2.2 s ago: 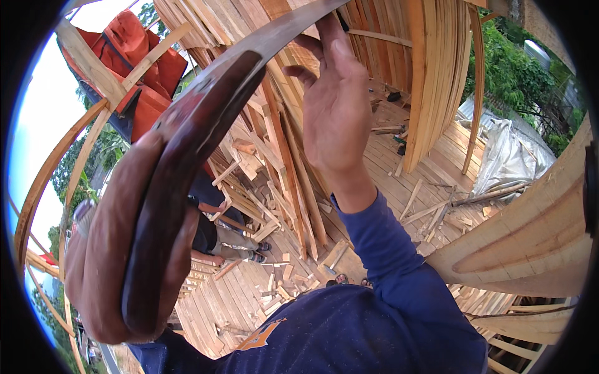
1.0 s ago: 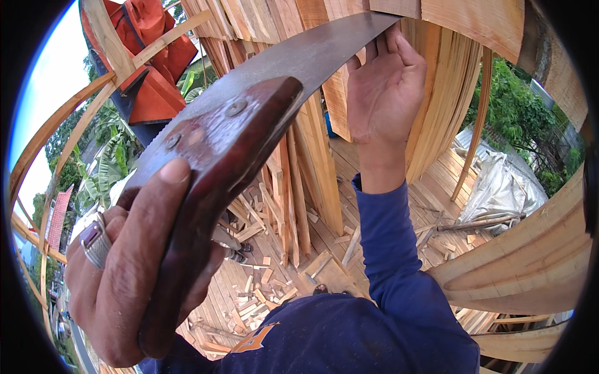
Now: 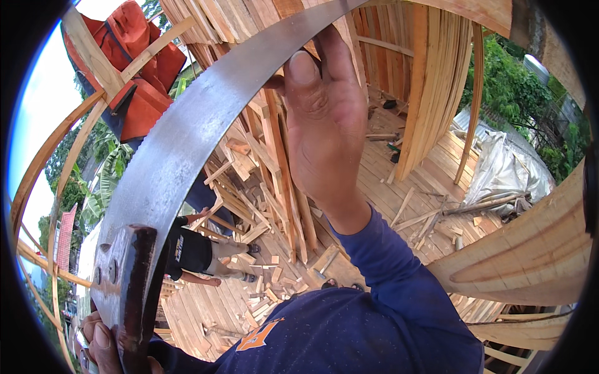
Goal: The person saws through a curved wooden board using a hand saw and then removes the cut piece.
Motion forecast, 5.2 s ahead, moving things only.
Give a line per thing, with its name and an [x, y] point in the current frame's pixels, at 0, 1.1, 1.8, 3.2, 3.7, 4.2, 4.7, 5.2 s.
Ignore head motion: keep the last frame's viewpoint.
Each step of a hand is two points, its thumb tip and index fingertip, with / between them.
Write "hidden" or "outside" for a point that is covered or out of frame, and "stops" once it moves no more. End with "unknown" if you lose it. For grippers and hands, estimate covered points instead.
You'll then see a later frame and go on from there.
hand saw with dark red wooden handle: [167, 164] [240, 89] [187, 146] [197, 155] [231, 162] [178, 206] [224, 171] [264, 147]
left hand: [129, 349]/[99, 317] [188, 222]/[161, 152] [150, 354]/[107, 315] [162, 328]/[119, 281] [220, 302]/[194, 263] [241, 292]/[189, 256] [284, 120]/[309, 106] [350, 28]/outside
right hand: [304, 64]/[321, 13] [402, 46]/[383, 55] [338, 263]/[339, 265] [335, 259]/[336, 263] [324, 235]/[320, 225] [294, 261]/[269, 276] [331, 241]/[322, 336] [348, 359]/outside

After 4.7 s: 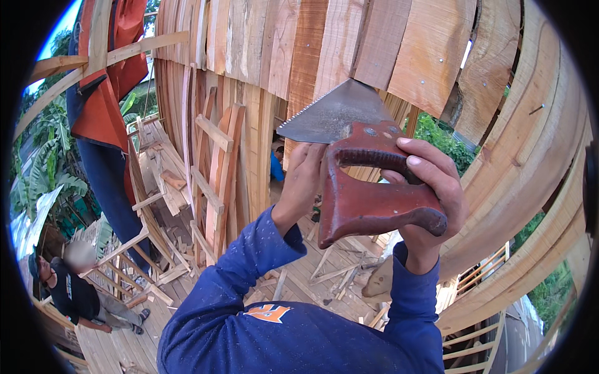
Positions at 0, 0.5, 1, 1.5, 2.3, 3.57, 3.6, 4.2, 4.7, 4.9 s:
hand saw with dark red wooden handle: [360, 136] [376, 133] [355, 126] [392, 122] [402, 143] [414, 145] [419, 152] [390, 118] [362, 92] [381, 111]
left hand: [322, 138]/[335, 135] [369, 101]/[395, 93] [379, 107]/[393, 102] [388, 114]/[384, 90] [305, 158]/[321, 157] [303, 142]/[319, 145] stops
right hand: [390, 171]/[424, 157] [419, 199]/[439, 156] [377, 202]/[399, 192] [419, 186]/[449, 188] [422, 229]/[453, 223] [434, 280]/[485, 233] [439, 275]/[486, 232] [421, 168]/[438, 158] [386, 116]/[397, 121] [404, 147]/[415, 134]

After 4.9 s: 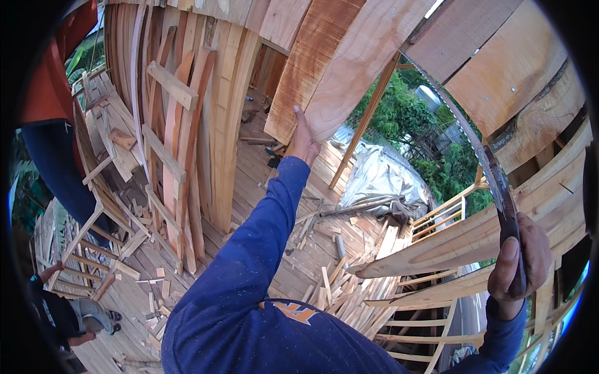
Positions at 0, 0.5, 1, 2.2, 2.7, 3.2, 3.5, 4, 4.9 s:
hand saw with dark red wooden handle: [482, 154] [487, 152] [445, 96] [453, 105] [468, 166] [476, 156] [476, 161] [474, 161] [478, 157]
right hand: [508, 230]/[509, 204] [509, 215]/[507, 198] [474, 147]/[475, 141] [478, 146]/[483, 152] [482, 234]/[492, 229] [502, 240]/[504, 223] [492, 248]/[500, 229] [491, 247]/[498, 236] [493, 231]/[500, 225]

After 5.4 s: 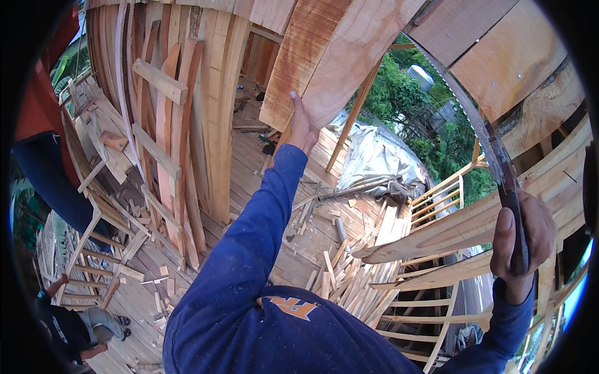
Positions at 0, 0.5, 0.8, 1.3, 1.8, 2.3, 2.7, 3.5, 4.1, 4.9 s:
hand saw with dark red wooden handle: [487, 140] [479, 115] [474, 137] [486, 135] [465, 102] [452, 78] [458, 87] [473, 111] [481, 121] [462, 87]
right hand: [507, 203]/[512, 199] [498, 163]/[503, 154] [505, 210]/[514, 194] [510, 217]/[516, 201] [492, 159]/[498, 153] [473, 112]/[480, 117] [483, 132]/[487, 138] [509, 196]/[506, 188] [510, 202]/[512, 188] [486, 128]/[493, 139]

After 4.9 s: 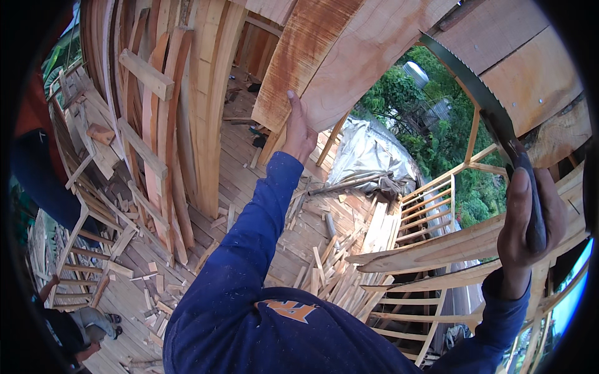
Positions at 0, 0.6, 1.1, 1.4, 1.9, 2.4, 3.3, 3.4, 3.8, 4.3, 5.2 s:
hand saw with dark red wooden handle: [496, 117] [504, 136] [506, 139] [514, 150] [502, 139] [499, 123] [529, 158] [529, 156] [529, 183] [522, 158] [534, 166]
right hand: [516, 170]/[518, 179] [519, 202]/[528, 199] [533, 219]/[541, 214] [531, 223]/[534, 214] [520, 196]/[529, 187] [519, 168]/[521, 177] [547, 209]/[546, 207] [547, 210]/[548, 205] [539, 243]/[545, 223] [523, 207]/[527, 211] [547, 245]/[547, 239]

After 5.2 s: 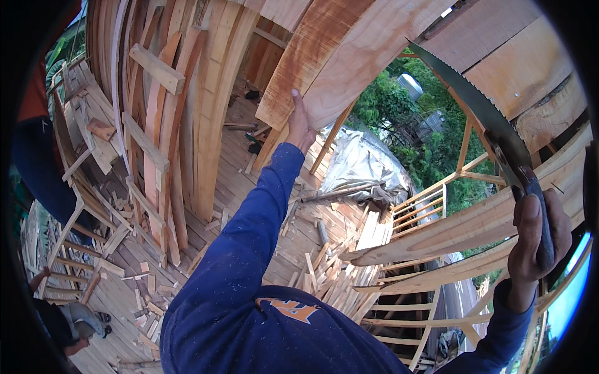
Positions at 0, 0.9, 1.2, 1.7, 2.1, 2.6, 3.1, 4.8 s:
hand saw with dark red wooden handle: [501, 131] [449, 77] [479, 124] [473, 113] [467, 104] [465, 102] [462, 103] [470, 116]
right hand: [524, 193]/[525, 193] [475, 110]/[483, 119] [512, 198]/[515, 191] [500, 167]/[501, 169] [492, 144]/[496, 145] [490, 163]/[493, 163] [493, 158]/[492, 163] [494, 191]/[497, 186]

